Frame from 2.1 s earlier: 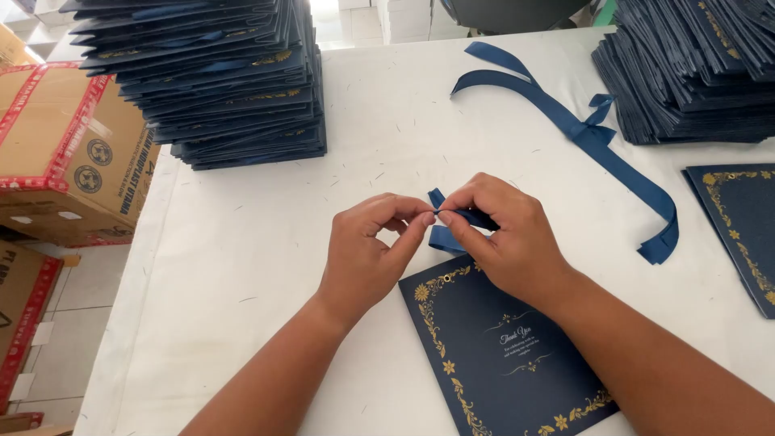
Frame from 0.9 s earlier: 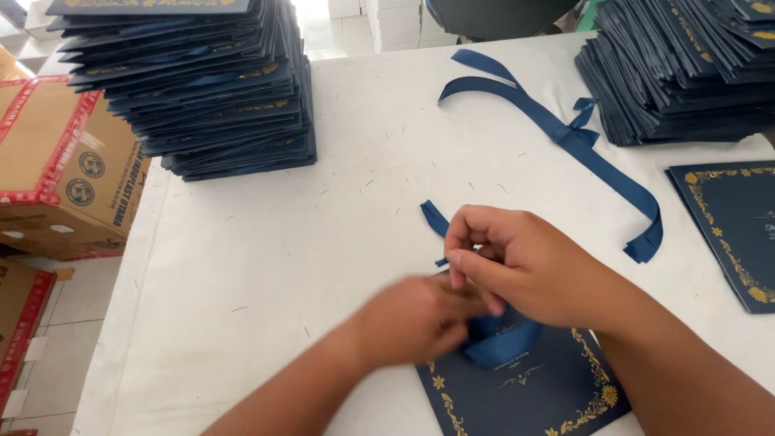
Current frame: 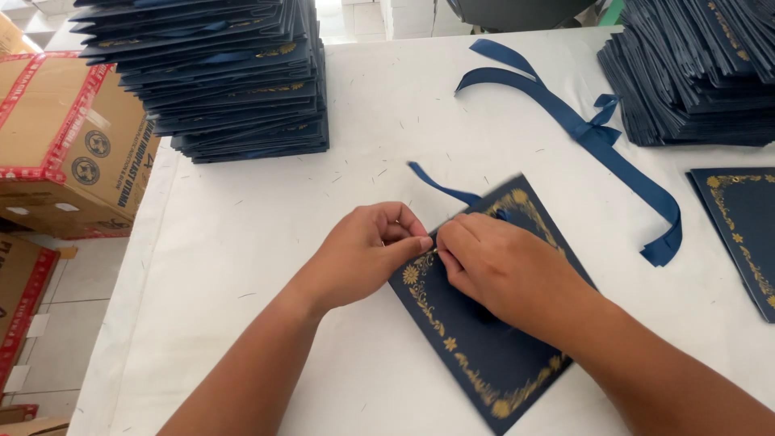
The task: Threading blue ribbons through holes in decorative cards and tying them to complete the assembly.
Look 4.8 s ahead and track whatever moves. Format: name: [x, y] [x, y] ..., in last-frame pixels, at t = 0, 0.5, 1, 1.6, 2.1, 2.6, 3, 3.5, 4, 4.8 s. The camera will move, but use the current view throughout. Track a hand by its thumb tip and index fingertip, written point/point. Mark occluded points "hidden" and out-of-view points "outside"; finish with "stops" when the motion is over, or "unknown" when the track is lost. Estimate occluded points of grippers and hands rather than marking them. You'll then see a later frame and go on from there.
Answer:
navy paper gift bag with gold floral border: [496, 300] [500, 287] [498, 285] [494, 283] [494, 286] [486, 326] [495, 333] [473, 352] [468, 353] [461, 352]
blue satin ribbon: [466, 201] [465, 193] [464, 193] [464, 193] [450, 254] [434, 271] [453, 284] [447, 281] [444, 275] [440, 266]
left hand: [425, 247]/[423, 250] [425, 242]/[421, 244] [423, 241]/[419, 243] [424, 251]/[437, 237] [420, 242]/[417, 242] [348, 181]/[342, 144] [410, 246]/[371, 265] [400, 227]/[391, 233] [401, 238]/[385, 247] [403, 216]/[396, 206]
right hand: [439, 253]/[454, 255] [437, 249]/[454, 256] [433, 250]/[448, 256] [436, 253]/[449, 263] [414, 282]/[420, 215] [460, 264]/[416, 215] [449, 230]/[464, 231] [463, 213]/[470, 216] [462, 233]/[478, 243] [484, 182]/[482, 194]

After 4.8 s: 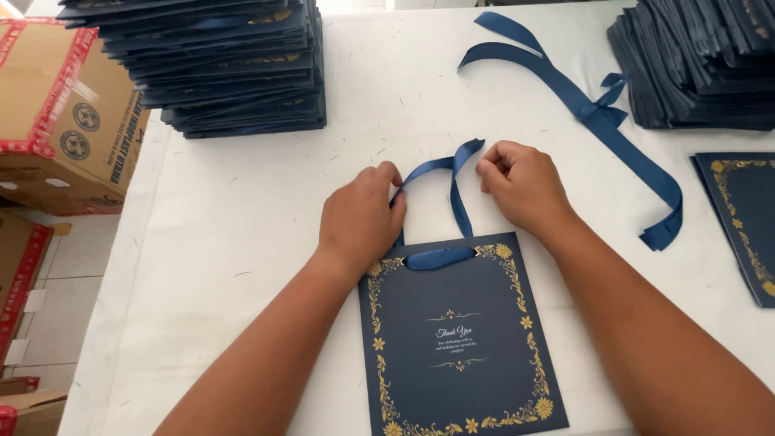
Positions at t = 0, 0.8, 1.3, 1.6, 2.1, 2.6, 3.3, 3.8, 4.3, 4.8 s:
blue satin ribbon: [437, 248] [429, 218] [436, 198] [438, 198] [439, 195] stops
left hand: [400, 197]/[393, 187] [386, 138]/[390, 136] [419, 144]/[423, 146] [428, 143]/[428, 147] [427, 132]/[422, 145] [417, 139]/[415, 140] [405, 120]/[422, 124] [421, 152]/[425, 132] [427, 156]/[434, 138] [420, 140]/[426, 130]
right hand: [484, 164]/[481, 176] [430, 167]/[430, 154] [431, 158]/[430, 169] [429, 156]/[431, 167] [428, 143]/[419, 130] [426, 156]/[419, 137] [425, 146]/[423, 147] [423, 152]/[420, 155] [426, 151]/[427, 156] [429, 146]/[422, 149]

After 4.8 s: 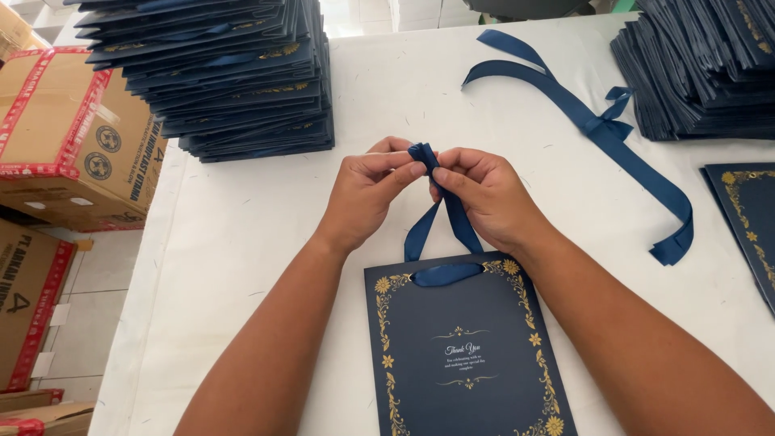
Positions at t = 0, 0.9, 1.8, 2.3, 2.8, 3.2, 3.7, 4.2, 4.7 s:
navy paper gift bag with gold floral border: [464, 352] [464, 352] [467, 265] [460, 285] [449, 293] [457, 291] stops
blue satin ribbon: [443, 216] [434, 215] [431, 172] [424, 185] [409, 201] [421, 199] [426, 196] stops
left hand: [426, 164]/[432, 153] [416, 144]/[424, 144] [410, 165]/[404, 130] [409, 179]/[405, 128] [404, 189]/[397, 135] [418, 190]/[404, 107] [422, 189]/[417, 124] [420, 190]/[423, 130] [423, 198]/[437, 138]
right hand: [434, 168]/[428, 171] [426, 191]/[434, 162] [436, 173]/[424, 165] [425, 177]/[432, 185] [421, 190]/[421, 194] [428, 189]/[429, 199] [433, 187]/[433, 199] [433, 183]/[431, 193] [434, 191]/[428, 169]

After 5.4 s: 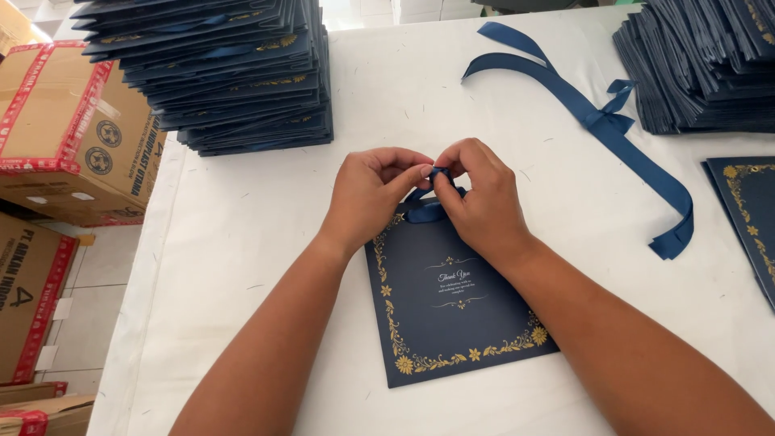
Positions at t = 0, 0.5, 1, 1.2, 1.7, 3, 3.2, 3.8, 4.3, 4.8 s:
blue satin ribbon: [427, 194] [426, 194] [424, 197] [422, 199] [432, 197] [432, 203] [433, 203] [432, 193] [443, 190] [448, 186]
left hand: [434, 171]/[434, 164] [430, 175]/[430, 170] [420, 178]/[425, 174] [418, 174]/[425, 175] [414, 156]/[418, 160] [412, 155]/[417, 152] [410, 151]/[415, 150] [419, 170]/[431, 128] [444, 183]/[453, 178] [447, 184]/[455, 181]
right hand: [441, 171]/[442, 169] [436, 171]/[434, 167] [430, 174]/[432, 171] [426, 176]/[430, 171] [433, 171]/[433, 166] [432, 163]/[424, 180] [435, 166]/[425, 183] [431, 156]/[426, 159] [442, 152]/[433, 160] [450, 142]/[441, 149]

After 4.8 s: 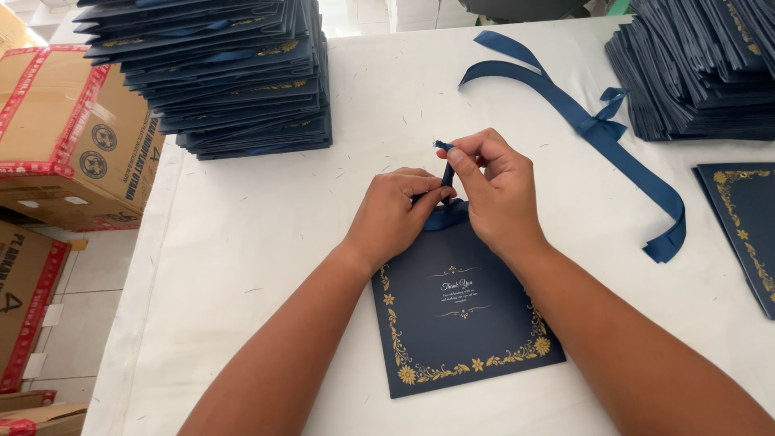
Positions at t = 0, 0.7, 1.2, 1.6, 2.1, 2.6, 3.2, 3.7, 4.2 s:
navy paper gift bag with gold floral border: [461, 291] [490, 295] [529, 405] [504, 396] [489, 284] [448, 296] [466, 294] [459, 301] [457, 302]
blue satin ribbon: [447, 191] [531, 170] outside [502, 415] [436, 263] [384, 236] hidden hidden hidden
blue satin ribbon: hidden hidden hidden hidden hidden hidden [643, 133] outside [489, 192]
left hand: [445, 189]/[453, 186] [458, 241]/[435, 220] outside [461, 434]/outside [359, 236]/[342, 189] [385, 245]/[400, 207] [483, 325]/[507, 250] [478, 317]/[496, 243] [437, 223]/[419, 202]
right hand: [449, 148]/[440, 154] [611, 88]/[604, 87] [563, 393]/[534, 342] outside/[549, 390] [598, 360]/[594, 343] [612, 171]/[639, 168] [660, 135]/[674, 148] outside [539, 182]/[531, 161]

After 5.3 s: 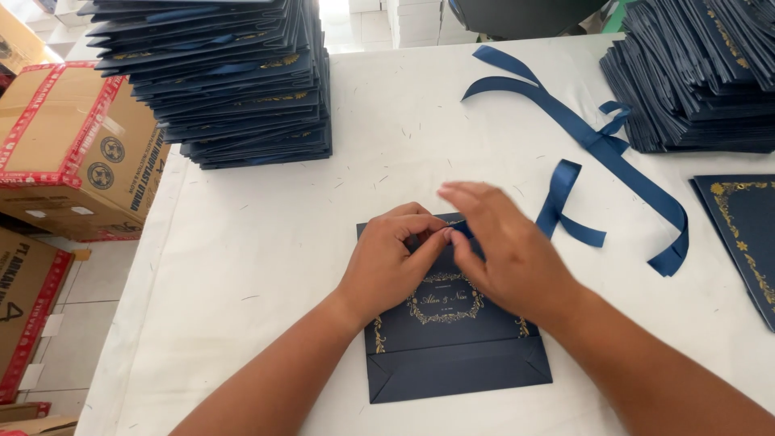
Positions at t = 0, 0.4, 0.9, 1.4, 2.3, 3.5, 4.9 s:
blue satin ribbon: [551, 212] [560, 205] [582, 211] [603, 234] [614, 243] stops
left hand: [449, 230]/[452, 234] [438, 218]/[445, 210] [438, 222]/[450, 219] [440, 223]/[443, 218] [441, 225]/[444, 217] [436, 232]/[446, 224] [443, 227]/[447, 224]
right hand: [452, 231]/[439, 191] [478, 195]/[450, 209] [461, 226]/[459, 221] [459, 218]/[456, 220] [450, 227]/[453, 222] [457, 230]/[456, 236] [455, 227]/[456, 227]

